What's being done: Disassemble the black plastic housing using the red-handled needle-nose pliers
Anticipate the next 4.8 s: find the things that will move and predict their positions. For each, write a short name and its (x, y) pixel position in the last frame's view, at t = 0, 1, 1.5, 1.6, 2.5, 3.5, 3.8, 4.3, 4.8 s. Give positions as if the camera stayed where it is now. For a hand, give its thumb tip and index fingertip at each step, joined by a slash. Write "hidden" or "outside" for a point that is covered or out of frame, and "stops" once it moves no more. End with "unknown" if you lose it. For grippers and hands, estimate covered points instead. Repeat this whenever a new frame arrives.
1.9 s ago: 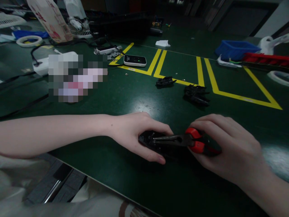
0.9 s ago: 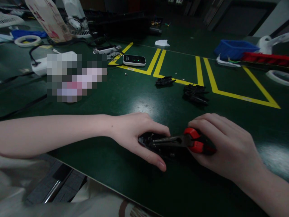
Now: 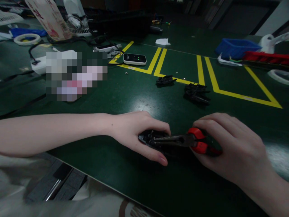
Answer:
red-handled needle-nose pliers: (188, 140) (183, 142) (184, 141) (185, 142) (182, 142) (183, 142) (182, 142) (184, 142) (182, 144)
left hand: (161, 166)/(163, 147) (161, 168)/(161, 149) (163, 167)/(163, 148) (163, 170)/(163, 148) (164, 167)/(161, 146) (160, 168)/(159, 148) (159, 168)/(159, 149) (157, 171)/(161, 151) (160, 172)/(156, 150)
right hand: (195, 136)/(190, 128) (192, 139)/(185, 132) (192, 139)/(186, 134) (192, 138)/(185, 132) (193, 139)/(187, 135) (192, 140)/(186, 135) (191, 141)/(185, 135) (193, 140)/(187, 135) (194, 142)/(185, 137)

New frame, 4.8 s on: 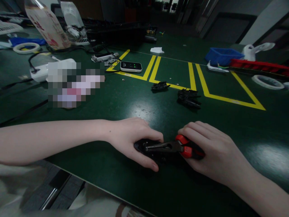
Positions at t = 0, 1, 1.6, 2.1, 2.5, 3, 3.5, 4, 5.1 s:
red-handled needle-nose pliers: (176, 146) (180, 142) stops
black plastic housing: (148, 148) (151, 143) stops
left hand: (155, 174)/(152, 153) (162, 168)/(157, 148) (162, 165)/(157, 147) (163, 165)/(157, 147) (161, 162)/(157, 146) (165, 167)/(157, 147) (166, 167)/(157, 147) (163, 165)/(158, 147) (164, 169)/(160, 146)
right hand: (187, 144)/(178, 140) (189, 141)/(181, 136) (187, 142)/(182, 137) (189, 144)/(182, 139) (188, 144)/(182, 140) (193, 139)/(186, 135) (189, 143)/(183, 138) (189, 145)/(182, 139) (191, 140)/(183, 135)

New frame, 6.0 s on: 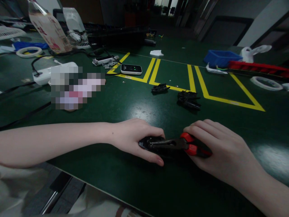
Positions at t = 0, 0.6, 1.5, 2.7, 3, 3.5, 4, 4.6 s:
red-handled needle-nose pliers: (181, 143) (179, 145) (190, 140) (185, 144) (186, 143) (183, 142) (185, 141) (187, 141)
black plastic housing: (152, 145) (153, 145) (153, 131) (153, 129) (153, 128) (154, 129) (155, 129) (153, 134)
left hand: (166, 169)/(159, 148) (165, 169)/(159, 148) (162, 144)/(172, 125) (162, 140)/(169, 124) (162, 140)/(169, 123) (163, 140)/(169, 123) (165, 142)/(170, 125) (154, 149)/(176, 123)
right hand: (192, 141)/(184, 136) (190, 143)/(181, 137) (196, 144)/(196, 138) (185, 149)/(188, 140) (184, 149)/(188, 140) (187, 147)/(188, 141) (194, 148)/(191, 138) (194, 145)/(193, 137)

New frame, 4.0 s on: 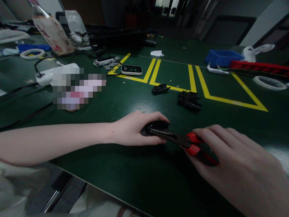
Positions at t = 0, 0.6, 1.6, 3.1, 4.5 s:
red-handled needle-nose pliers: (185, 142) (187, 141) (178, 148) (181, 147) (180, 151)
black plastic housing: (155, 129) (153, 134) (151, 140) (146, 138) (146, 140)
left hand: (165, 142)/(170, 125) (153, 150)/(176, 124) (151, 163)/(167, 131) (153, 163)/(154, 136) (156, 165)/(154, 137)
right hand: (194, 148)/(191, 138) (195, 145)/(193, 137) (190, 150)/(183, 140) (179, 156)/(187, 144) (177, 154)/(184, 149)

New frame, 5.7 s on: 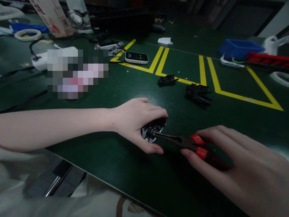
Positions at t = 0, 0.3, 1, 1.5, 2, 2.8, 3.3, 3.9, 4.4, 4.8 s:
red-handled needle-nose pliers: (190, 145) (191, 142) (188, 144) (188, 144) (183, 141) (185, 138) (186, 138) (185, 139) (179, 139) (176, 139)
left hand: (164, 154)/(162, 124) (164, 155)/(162, 125) (164, 157)/(162, 126) (166, 157)/(161, 128) (163, 152)/(162, 125) (167, 154)/(162, 124) (165, 151)/(169, 117) (163, 153)/(169, 118) (161, 152)/(166, 121) (150, 141)/(168, 117)
right hand: (189, 150)/(195, 142) (189, 148)/(197, 141) (187, 148)/(192, 143) (184, 149)/(197, 145) (178, 147)/(188, 144) (192, 145)/(189, 139) (190, 144)/(191, 141) (190, 144)/(191, 142) (190, 144)/(188, 137) (180, 146)/(186, 138)

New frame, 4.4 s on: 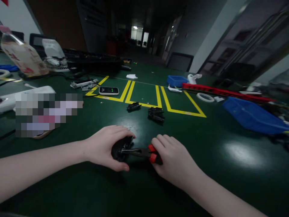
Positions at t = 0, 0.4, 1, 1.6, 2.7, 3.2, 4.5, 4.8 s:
red-handled needle-nose pliers: (145, 153) (144, 154) (142, 153) (150, 149) (151, 151) (148, 153) (152, 152) (152, 148)
left hand: (129, 169)/(133, 139) (122, 161)/(135, 136) (118, 161)/(132, 138) (125, 157)/(139, 137) (128, 169)/(144, 145) (128, 168)/(142, 149) (130, 169)/(141, 152) (131, 167)/(141, 149)
right hand: (154, 155)/(151, 150) (147, 159)/(151, 151) (150, 159)/(151, 149) (159, 150)/(155, 145) (158, 150)/(153, 145) (156, 154)/(151, 149) (159, 153)/(154, 147) (156, 149)/(154, 142)

